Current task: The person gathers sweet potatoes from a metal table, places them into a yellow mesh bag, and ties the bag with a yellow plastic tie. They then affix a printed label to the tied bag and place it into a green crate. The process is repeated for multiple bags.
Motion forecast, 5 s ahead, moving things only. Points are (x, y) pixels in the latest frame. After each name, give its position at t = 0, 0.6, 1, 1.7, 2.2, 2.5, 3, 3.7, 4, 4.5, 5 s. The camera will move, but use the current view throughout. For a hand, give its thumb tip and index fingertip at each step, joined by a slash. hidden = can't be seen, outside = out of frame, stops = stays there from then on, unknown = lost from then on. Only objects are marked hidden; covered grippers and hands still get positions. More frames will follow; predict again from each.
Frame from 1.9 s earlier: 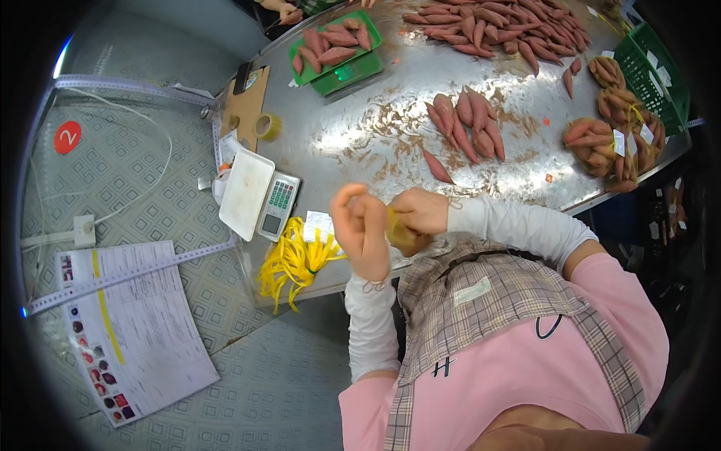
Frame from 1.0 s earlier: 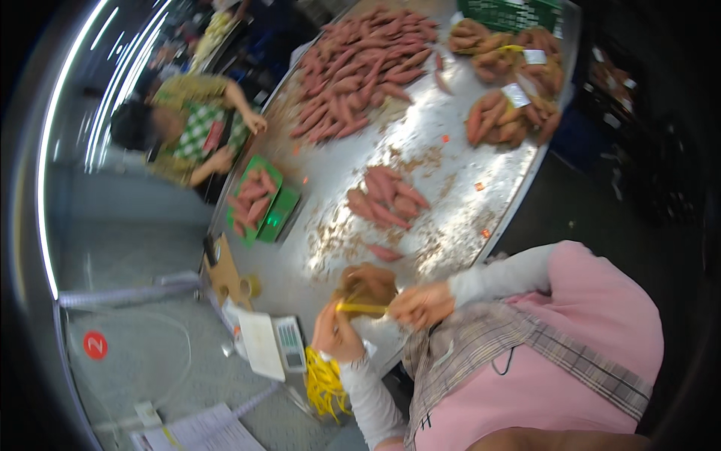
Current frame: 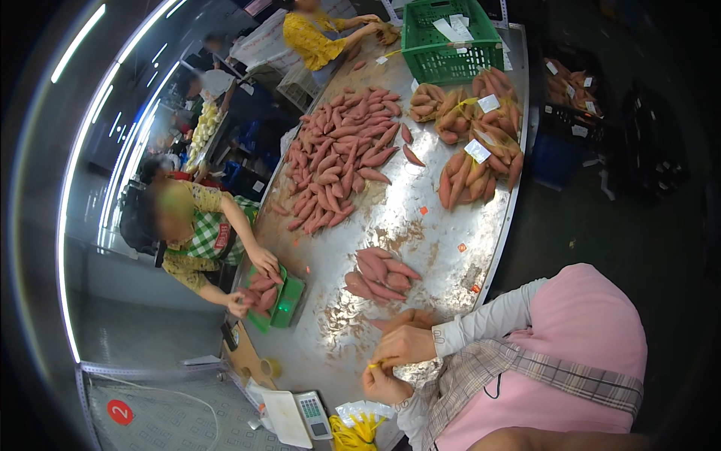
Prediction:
filled yellow mesh bag of sweet potatoes: (408, 329) (428, 336) (434, 341) (405, 339) (427, 290) (430, 229) (489, 99) (461, 123) (470, 103) stops
yellow mesh bag with label: hidden hidden hidden hidden hidden hidden hidden hidden hidden (353, 430) (374, 349)
left hand: (369, 361)/(379, 360) (401, 345)/(402, 341) (399, 348)/(405, 342) (401, 348)/(411, 336) (383, 310)/(394, 290) (406, 215)/(410, 199) (465, 85)/(481, 79) (390, 280)/(387, 277) (366, 418)/(364, 419) (370, 420)/(368, 420) (383, 395)/(383, 391)
right hand: (385, 367)/(377, 361) (402, 340)/(397, 323) (407, 338)/(401, 337) (358, 368)/(362, 365) (422, 270)/(416, 263) (441, 213)/(441, 182) (483, 73)/(486, 61) (448, 110)/(441, 104) (429, 239)/(416, 234) (371, 424)/(354, 425) (369, 296)/(374, 293)

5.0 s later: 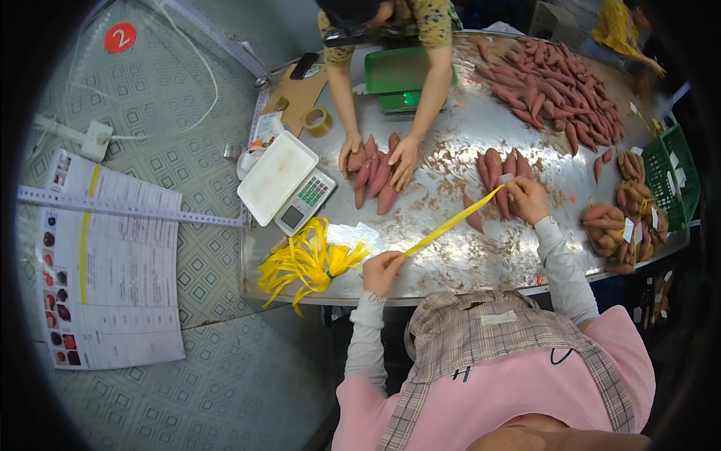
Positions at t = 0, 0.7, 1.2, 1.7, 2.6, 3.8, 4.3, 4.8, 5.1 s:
yellow mesh bag with label: (453, 221) (499, 247) (497, 253) (512, 247) (498, 247) (518, 253) (522, 255) (514, 249) (488, 245)
left hand: (401, 259)/(402, 256) (481, 252)/(482, 256) (490, 254)/(484, 249) (503, 265)/(500, 257) (480, 241)/(486, 242) (501, 253)/(496, 250) (504, 264)/(503, 271) (494, 261)/(493, 266) (454, 222)/(466, 230)
right hand: (509, 188)/(509, 190) (502, 256)/(497, 260) (501, 257)/(498, 260) (507, 250)/(502, 255) (506, 238)/(499, 243) (546, 232)/(535, 236) (547, 224)/(540, 233) (534, 215)/(527, 217) (507, 250)/(508, 243)

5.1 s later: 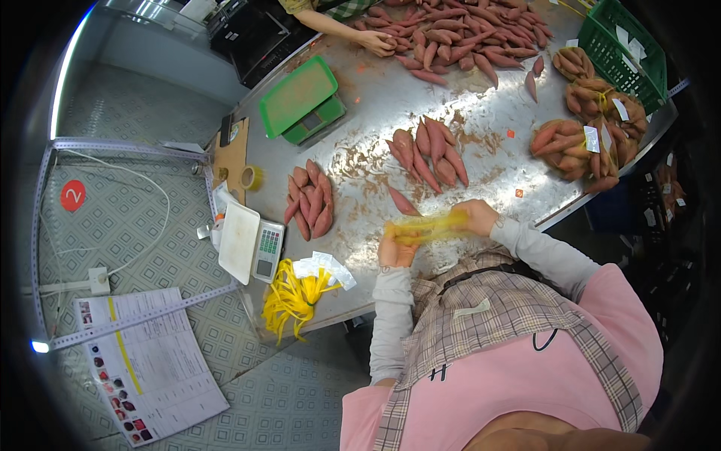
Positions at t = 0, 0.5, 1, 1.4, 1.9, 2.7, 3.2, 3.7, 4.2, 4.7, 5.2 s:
yellow mesh bag with label: (428, 228) (425, 236) (430, 216) (433, 191) (431, 217) (443, 216) (445, 206) (448, 206) (443, 209) (425, 158) (422, 172)
bunch of sweet potatoes: (428, 153) (428, 153) (428, 153) (428, 153) (428, 153) (428, 153) (428, 153) (428, 153) (428, 153) (419, 134) (411, 136)
left hand: (388, 220)/(399, 223) (384, 252)/(403, 253) (381, 206)/(391, 202) (380, 162)/(411, 175) (400, 184)/(425, 189) (428, 234)/(403, 193) (422, 220)/(416, 199) (402, 210)/(415, 212) (391, 210)/(400, 205) (401, 125)/(405, 157) (410, 141)/(414, 149)
right hand: (450, 224)/(449, 216) (439, 193)/(437, 202) (460, 200)/(453, 200) (481, 143)/(478, 153) (447, 184)/(446, 228) (473, 197)/(452, 198) (481, 170)/(478, 178) (483, 176)/(473, 175) (488, 176)/(478, 180) (417, 125)/(441, 136) (422, 156)/(425, 152)

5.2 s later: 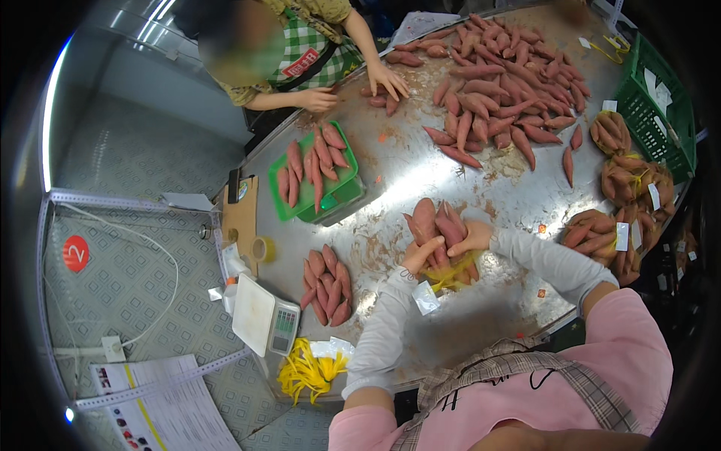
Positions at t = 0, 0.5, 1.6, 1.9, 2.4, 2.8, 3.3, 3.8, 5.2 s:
yellow mesh bag with label: (448, 272) (439, 294) (448, 347) (436, 356) (418, 389) (420, 378) (426, 364) (413, 375) (380, 385)
bunch of sweet potatoes: (440, 235) (434, 289) (445, 345) (434, 368) (414, 403) (416, 388) (418, 371) (405, 385) (365, 404)
left hand: (439, 239)/(442, 243) (443, 308)/(423, 263) (403, 340)/(401, 338) (366, 363)/(374, 360) (353, 422)/(361, 415) (402, 395)/(414, 399) (419, 399)/(418, 402) (381, 403)/(389, 398) (398, 394)/(404, 389)
right hand: (451, 257)/(452, 244) (451, 296)/(431, 263) (488, 306)/(490, 298) (508, 319)/(507, 322) (484, 337)/(485, 339) (461, 356)/(458, 347) (442, 349)/(422, 332) (434, 354)/(417, 337) (392, 373)/(373, 362)

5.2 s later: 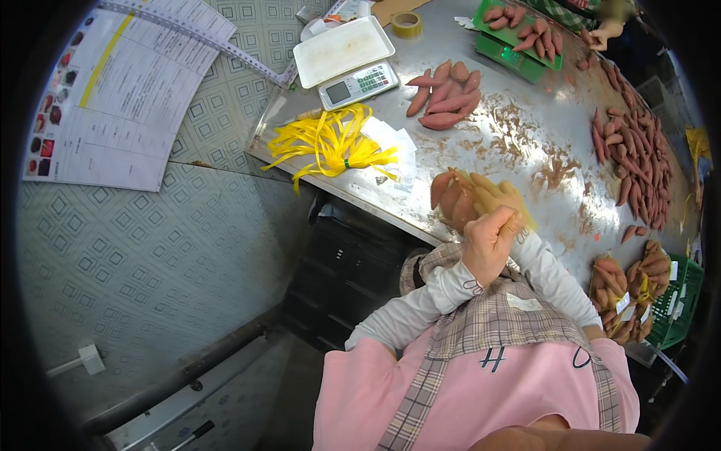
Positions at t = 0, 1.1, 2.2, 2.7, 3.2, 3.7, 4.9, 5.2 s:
yellow mesh bag with label: (469, 200) (466, 209) (472, 214) (470, 215) (500, 223) (498, 224) (525, 231) (516, 234)
bunch of sweet potatoes: (458, 200) (460, 213) (465, 214) (465, 214) (500, 223) (498, 224) (522, 236) (513, 237)
left hand: (519, 216)/(515, 219) (530, 219)/(523, 222) (532, 236)/(526, 239) (521, 225)/(517, 230) (503, 207)/(501, 213) (505, 209)/(499, 216) (521, 242)/(533, 185) (512, 220)/(507, 223)
right hand: (474, 202)/(464, 177) (462, 197)/(463, 190) (475, 215)/(468, 198) (476, 220)/(467, 209) (525, 228)/(525, 219) (485, 233)/(482, 209) (516, 220)/(504, 244) (530, 215)/(527, 217)

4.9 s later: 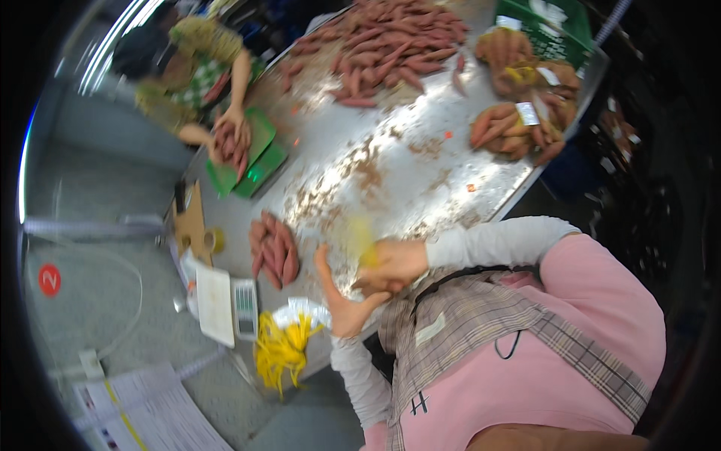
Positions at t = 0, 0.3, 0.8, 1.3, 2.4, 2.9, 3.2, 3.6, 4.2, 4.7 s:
yellow mesh bag with label: (377, 268) (392, 261) (381, 231) (399, 225) (408, 245) (411, 244) (414, 242) (418, 222) (488, 168) (492, 144)
bunch of sweet potatoes: (381, 274) (393, 265) (381, 231) (403, 229) (411, 248) (414, 246) (416, 244) (422, 219) (488, 168) (492, 144)
left hand: (381, 284)/(334, 254) (381, 257)/(384, 259) (363, 220)/(360, 218) (326, 183)/(332, 188) (387, 244)/(390, 240) (389, 239)/(400, 237) (393, 238)/(399, 236) (370, 243)/(381, 240) (471, 153)/(467, 152) (490, 146)/(475, 133)
right hand: (359, 283)/(384, 291) (369, 254)/(375, 250) (409, 244)/(406, 252) (361, 168)/(354, 178) (399, 244)/(390, 224) (403, 232)/(399, 229) (408, 224)/(408, 224) (398, 232)/(392, 233) (505, 160)/(497, 159) (524, 140)/(513, 147)

